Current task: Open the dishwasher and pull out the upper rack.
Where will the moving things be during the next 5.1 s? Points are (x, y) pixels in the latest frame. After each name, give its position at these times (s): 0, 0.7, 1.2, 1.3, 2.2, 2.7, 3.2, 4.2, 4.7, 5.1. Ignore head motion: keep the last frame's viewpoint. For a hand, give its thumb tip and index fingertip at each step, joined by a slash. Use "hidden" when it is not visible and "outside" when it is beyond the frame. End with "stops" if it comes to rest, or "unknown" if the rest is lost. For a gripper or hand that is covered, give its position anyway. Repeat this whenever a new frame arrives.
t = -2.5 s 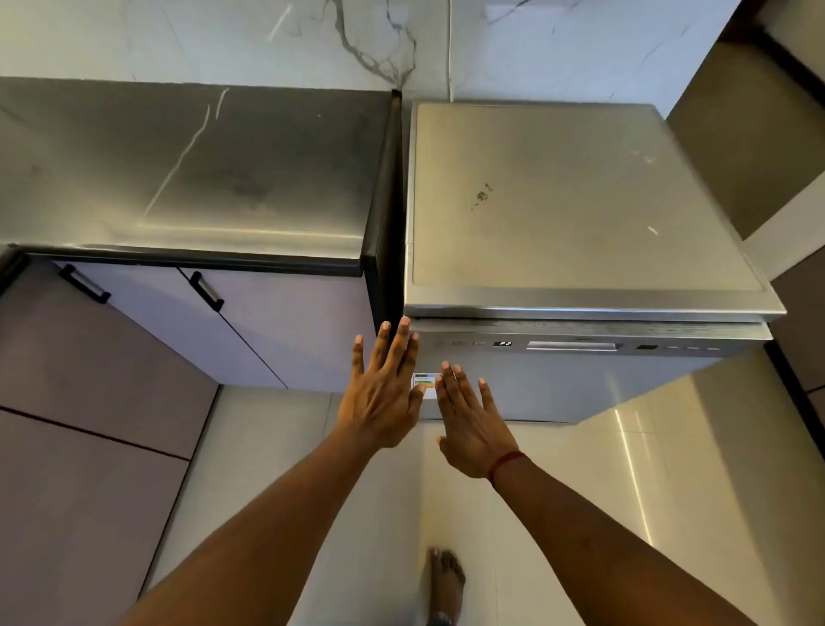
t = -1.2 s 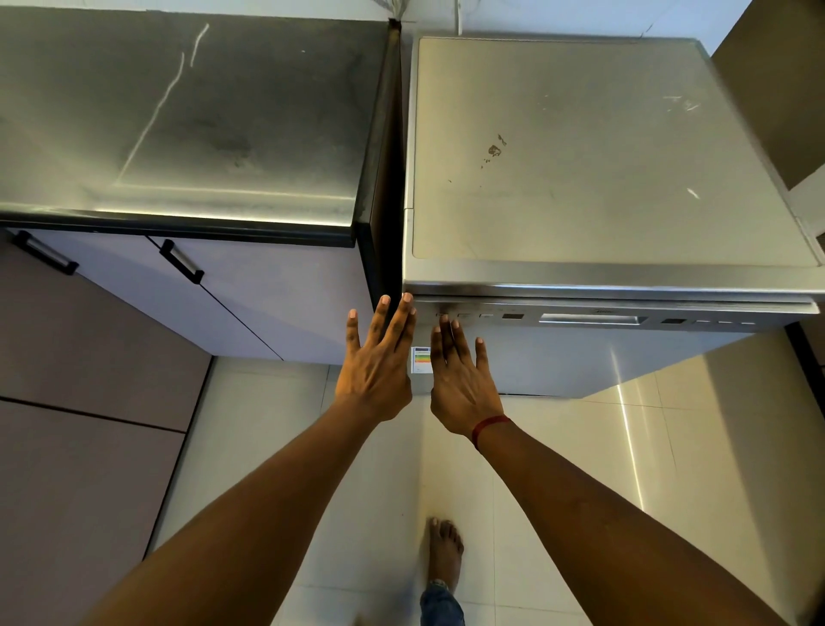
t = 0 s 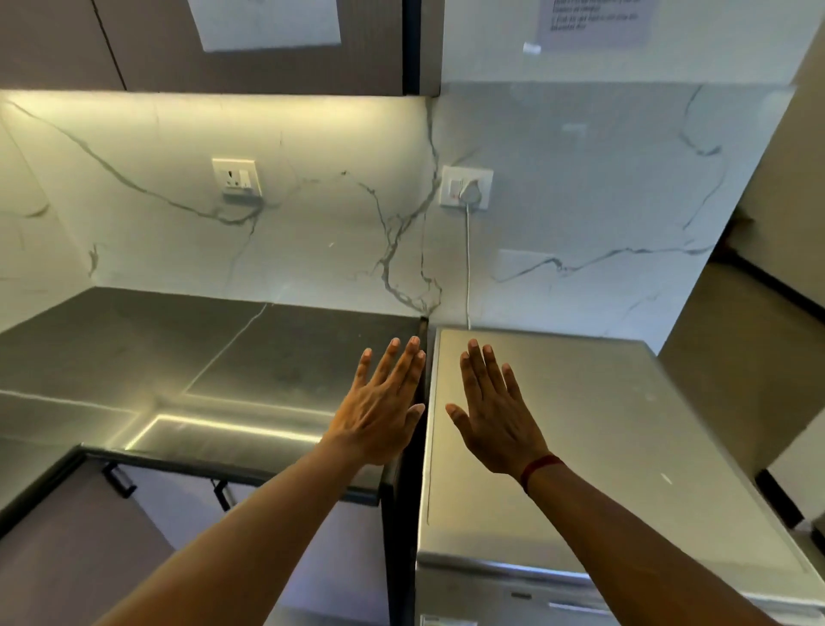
left hand: (420, 398)/(416, 346) (408, 285)/(404, 240) (437, 245)/(432, 202) (440, 241)/(434, 198) (426, 215)/(417, 180) (421, 221)/(413, 188) (421, 225)/(413, 192) (431, 302)/(424, 293) (463, 421)/(460, 393) (543, 552)/(539, 506)
right hand: (451, 400)/(468, 350) (427, 280)/(452, 244) (453, 244)/(470, 219) (454, 243)/(469, 220) (440, 223)/(446, 189) (446, 224)/(451, 190) (444, 220)/(450, 185) (476, 303)/(473, 297) (528, 423)/(521, 417) (594, 555)/(585, 534)

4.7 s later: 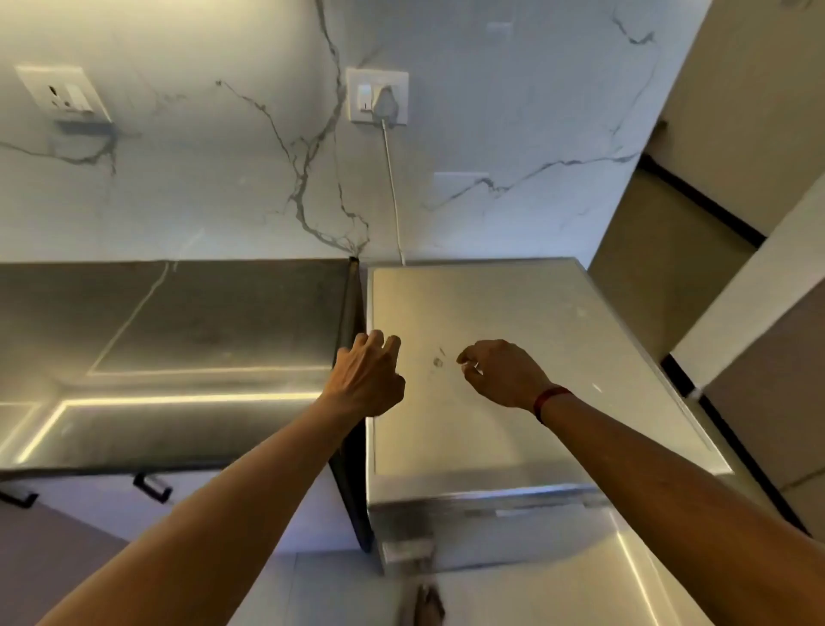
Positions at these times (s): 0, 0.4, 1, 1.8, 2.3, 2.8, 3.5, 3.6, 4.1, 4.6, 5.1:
steel dishwasher door: (503, 532) (503, 532) (503, 532) (519, 520) (529, 535) (534, 546) outside outside outside outside outside
left hand: (399, 372)/(394, 342) (489, 489)/(483, 444) (544, 520)/(545, 536) (536, 501)/(530, 514) (548, 545)/(532, 576) (549, 568)/(475, 510) outside outside outside outside outside
right hand: (467, 363)/(460, 357) (537, 480)/(528, 460) (584, 543)/(580, 545) (571, 498)/(559, 503) (579, 537)/(634, 563) (580, 559)/(601, 505) outside outside outside outside outside

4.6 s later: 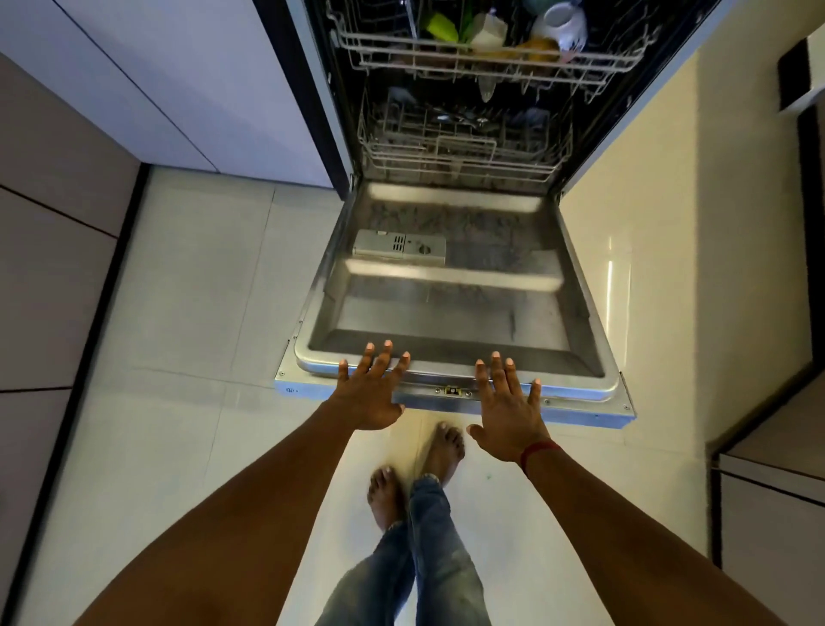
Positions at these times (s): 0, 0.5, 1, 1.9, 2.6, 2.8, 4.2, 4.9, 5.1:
steel dishwasher door: (458, 297) (452, 309) (450, 305) (445, 328) stops
upper wire dishwasher rack: (487, 39) (487, 39) (487, 39) (487, 39) (487, 39) (488, 6) (478, 77) (479, 99) (480, 109)
left hand: (405, 404)/(407, 351) (393, 435)/(404, 383) (394, 439)/(404, 396) (421, 269)/(416, 201) (420, 118)/(419, 47) (412, 107)/(412, 28) (382, 211)/(397, 136) (386, 244)/(393, 174) (383, 267)/(391, 194)
right hand: (464, 418)/(481, 360) (459, 438)/(470, 389) (456, 447)/(462, 401) (478, 290)/(495, 233) (504, 121)/(529, 52) (497, 104)/(523, 34) (445, 205)/(474, 140) (447, 243)/(472, 183) (445, 265)/(470, 205)

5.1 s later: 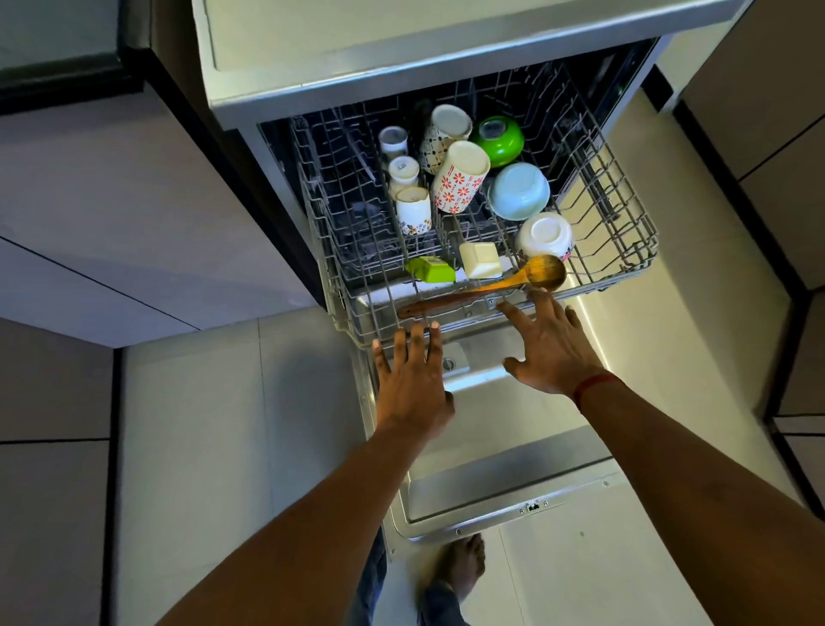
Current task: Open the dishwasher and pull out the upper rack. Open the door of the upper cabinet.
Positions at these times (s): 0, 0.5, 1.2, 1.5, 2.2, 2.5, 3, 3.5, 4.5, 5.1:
upper wire dishwasher rack: (470, 213) (476, 233) (488, 272) (491, 282) (488, 267) stops
left hand: (449, 390)/(434, 320) (459, 430)/(446, 361) (476, 507)/(460, 432) (487, 541)/(466, 460) (466, 452)/(456, 396) (438, 431)/(429, 381) (293, 393)/(305, 312) unknown
right hand: (504, 364)/(504, 301) (516, 408)/(518, 344) (538, 474)/(541, 410) (543, 491)/(547, 427) (539, 456)/(544, 395) (518, 438)/(527, 370) (400, 404)/(417, 305) unknown

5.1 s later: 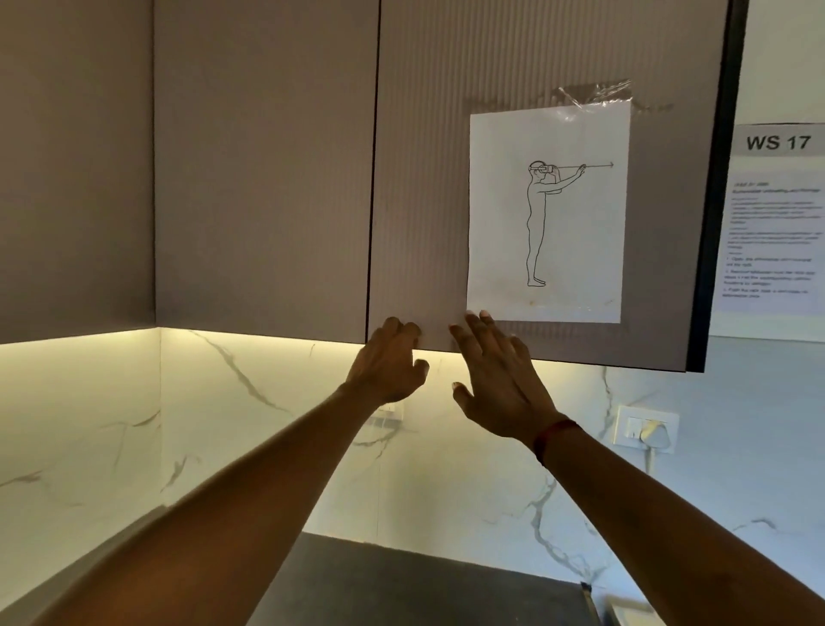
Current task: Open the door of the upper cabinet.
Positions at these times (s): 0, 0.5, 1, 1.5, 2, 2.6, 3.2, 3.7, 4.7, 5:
brown cabinet door with paper drawing: (541, 174) (536, 194) (536, 191) (529, 195) (522, 181) (613, 113) (747, 35) outside outside outside
left hand: (425, 358)/(418, 332) (389, 348)/(395, 354) (379, 330)/(385, 331) (370, 339)/(372, 344) (372, 363)/(372, 363) (460, 427)/(434, 422) (562, 604)/(515, 508) outside/(631, 625) unknown
right hand: (454, 380)/(456, 320) (435, 389)/(433, 322) (440, 394)/(430, 327) (442, 413)/(433, 337) (423, 451)/(438, 359) (477, 499)/(471, 400) (573, 462)/(611, 293) outside unknown

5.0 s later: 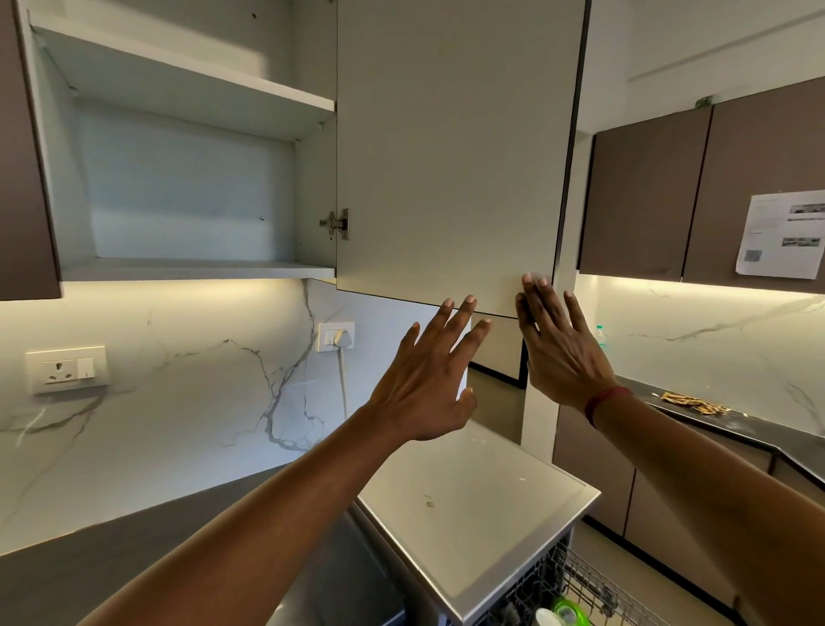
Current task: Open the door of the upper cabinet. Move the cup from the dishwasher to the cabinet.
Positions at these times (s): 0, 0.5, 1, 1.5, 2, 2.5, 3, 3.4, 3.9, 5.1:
brown cabinet door with paper drawing: (455, 148) (461, 188) (461, 188) hidden hidden hidden hidden hidden hidden hidden
left hand: (473, 389)/(483, 318) (539, 419)/(543, 346) (542, 557)/(549, 482) outside/(542, 557) outside outside outside outside outside outside
right hand: (542, 348)/(526, 295) (556, 392)/(543, 337) (586, 550)/(578, 487) outside/(597, 591) outside outside outside outside outside outside

